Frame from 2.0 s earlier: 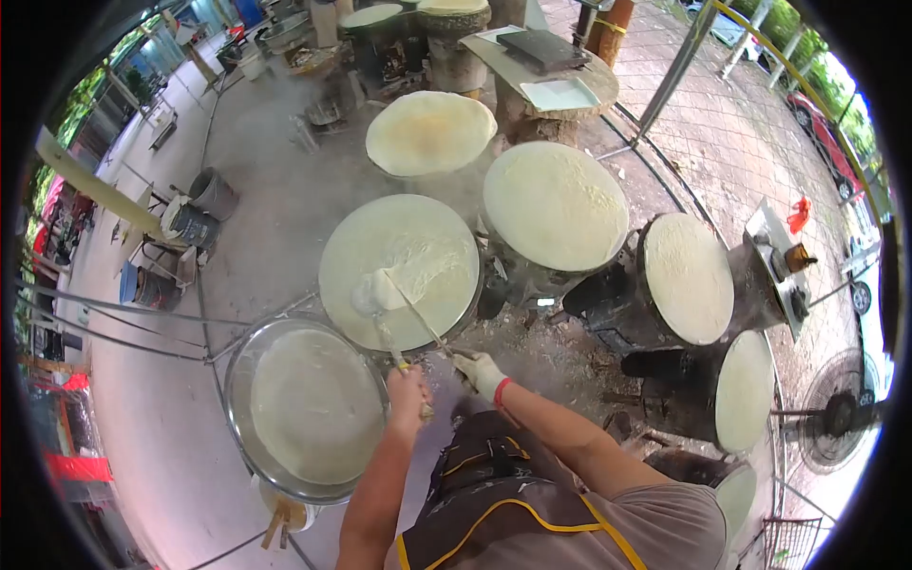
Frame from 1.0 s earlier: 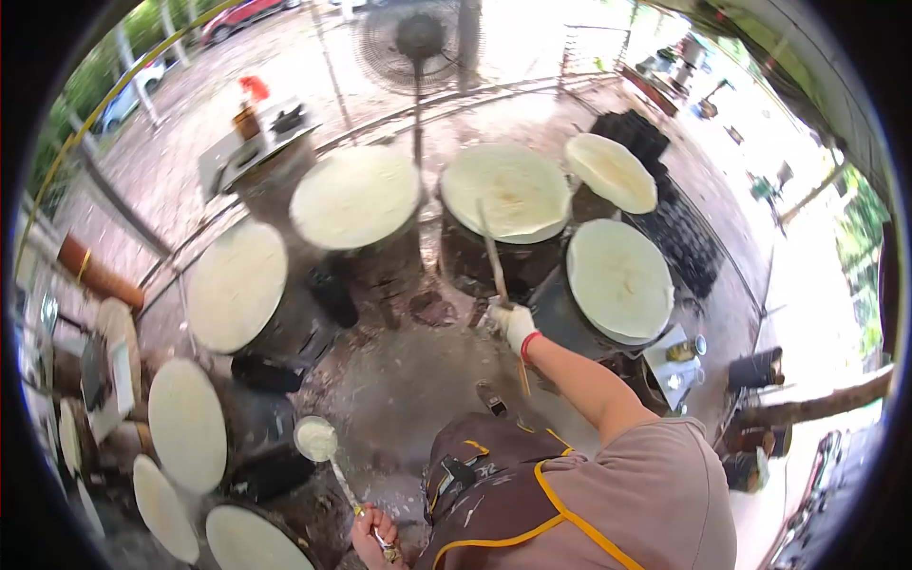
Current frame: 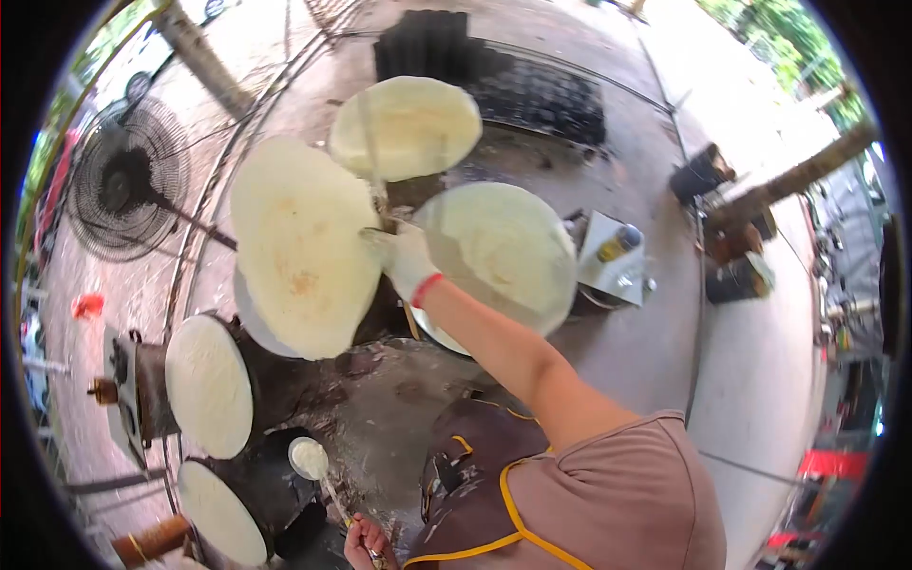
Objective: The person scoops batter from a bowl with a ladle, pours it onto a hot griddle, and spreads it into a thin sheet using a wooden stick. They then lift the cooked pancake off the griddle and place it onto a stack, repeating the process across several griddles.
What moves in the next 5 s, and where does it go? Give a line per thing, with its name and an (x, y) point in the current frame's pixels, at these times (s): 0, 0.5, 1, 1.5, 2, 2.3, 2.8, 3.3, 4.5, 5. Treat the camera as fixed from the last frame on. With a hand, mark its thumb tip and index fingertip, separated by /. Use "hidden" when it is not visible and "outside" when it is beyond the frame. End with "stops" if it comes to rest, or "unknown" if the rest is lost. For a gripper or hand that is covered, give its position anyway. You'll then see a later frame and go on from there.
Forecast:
metal ladle: (331, 492) (370, 478) (371, 508) (375, 506) (346, 477) (325, 443) (342, 460) (368, 520) (397, 523) (399, 527)
wooden spreading stick: (380, 207) (571, 242) (571, 297) (553, 195) outside (381, 113) (400, 172) (383, 548) (425, 530) (429, 533)
large thin pancake with browned center: (302, 249) (482, 266) (479, 262) (469, 243) (433, 118) (402, 122) stops
left hand: (353, 523)/(361, 535) (375, 511)/(381, 523) (383, 530)/(389, 542) (392, 529)/(392, 544) (371, 491)/(374, 508) (357, 469)/(372, 489) (366, 484)/(375, 497) (390, 543)/(403, 529) (413, 538)/(414, 528) (417, 542)/(418, 533)
right hand: (371, 233)/(371, 228) (571, 272)/(577, 272) (573, 282)/(571, 285) (547, 251)/(548, 236) (439, 36)/(437, 30) (412, 101)/(411, 101) (395, 182)/(394, 176) (395, 542)/(363, 525) (353, 343)/(355, 349) (348, 353)/(355, 359)

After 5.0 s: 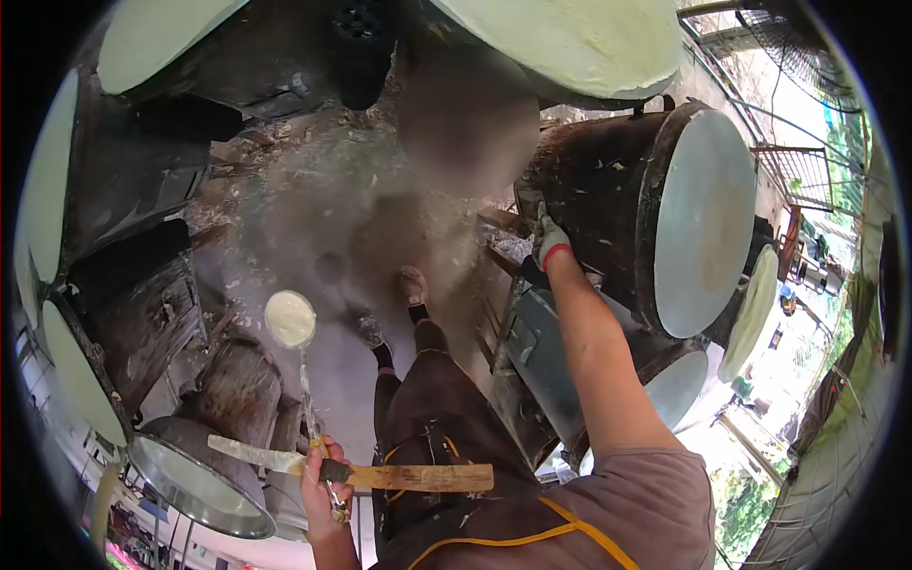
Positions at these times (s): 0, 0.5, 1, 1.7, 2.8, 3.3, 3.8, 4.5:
metal ladle: (306, 395) (224, 452) (218, 534) (190, 566) outside (668, 510) (673, 439) (701, 416)
wooden spreading stick: (346, 473) (252, 526) (186, 517) (188, 547) (511, 552) (603, 506) (626, 476) (643, 469)
left hand: (307, 450)/(325, 444) (267, 498)/(280, 491) (242, 546)/(246, 544) outside outside (622, 535)/(626, 530) (656, 438)/(661, 432) (687, 405)/(700, 403)
right hand: (542, 212)/(538, 225) (297, 557)/(280, 519) (202, 529)/(197, 512) (187, 552)/(189, 542) (520, 565)/(520, 548) (609, 509)/(612, 496) (614, 487)/(613, 477) (637, 478)/(635, 467)

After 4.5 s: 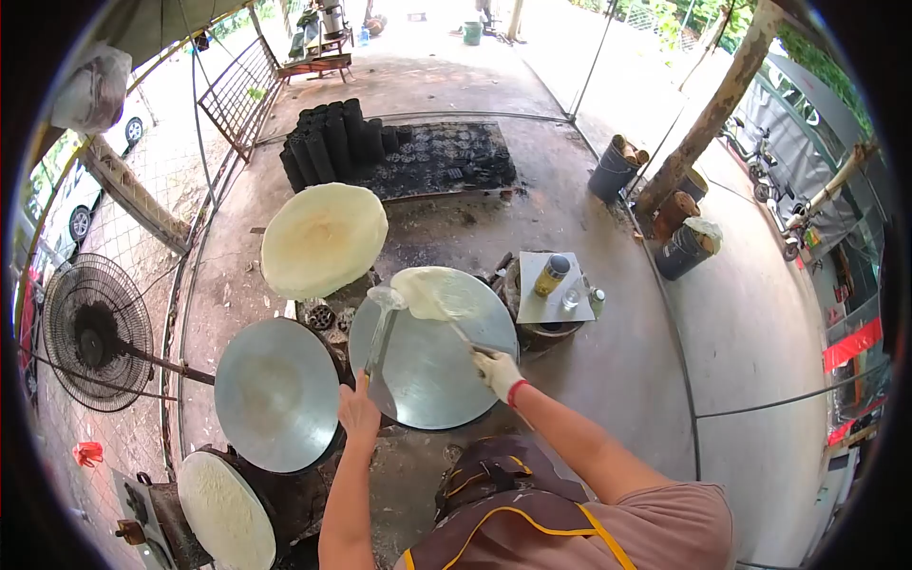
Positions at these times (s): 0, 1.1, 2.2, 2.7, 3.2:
metal ladle: (379, 342) (346, 406) (436, 451) (460, 456) (449, 462)
wooden spreading stick: (470, 343) (480, 326) (503, 321) (488, 327) (508, 392)
left hand: (363, 400)/(360, 375) (383, 455)/(373, 444) (478, 489)/(459, 485) (501, 496)/(481, 491) (483, 518)/(465, 509)
right hand: (476, 355)/(472, 351) (481, 327)/(474, 327) (499, 323)/(498, 329) (484, 343)/(480, 346) (525, 396)/(517, 397)

